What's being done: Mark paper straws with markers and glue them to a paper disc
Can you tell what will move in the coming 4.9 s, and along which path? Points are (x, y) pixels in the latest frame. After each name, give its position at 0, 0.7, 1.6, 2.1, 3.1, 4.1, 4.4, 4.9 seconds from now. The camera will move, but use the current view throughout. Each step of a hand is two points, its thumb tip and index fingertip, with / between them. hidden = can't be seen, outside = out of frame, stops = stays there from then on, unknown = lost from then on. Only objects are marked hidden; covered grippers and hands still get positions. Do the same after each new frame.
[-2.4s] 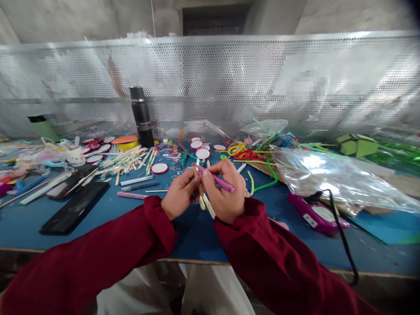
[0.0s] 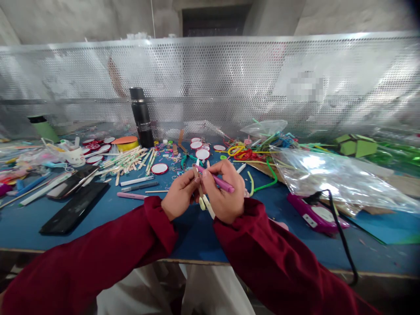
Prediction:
right hand: (207, 170)/(208, 176) (207, 171)/(209, 176) (204, 173)/(205, 177) (204, 173)/(205, 176) (204, 167)/(202, 160) (208, 170)/(210, 170) stops

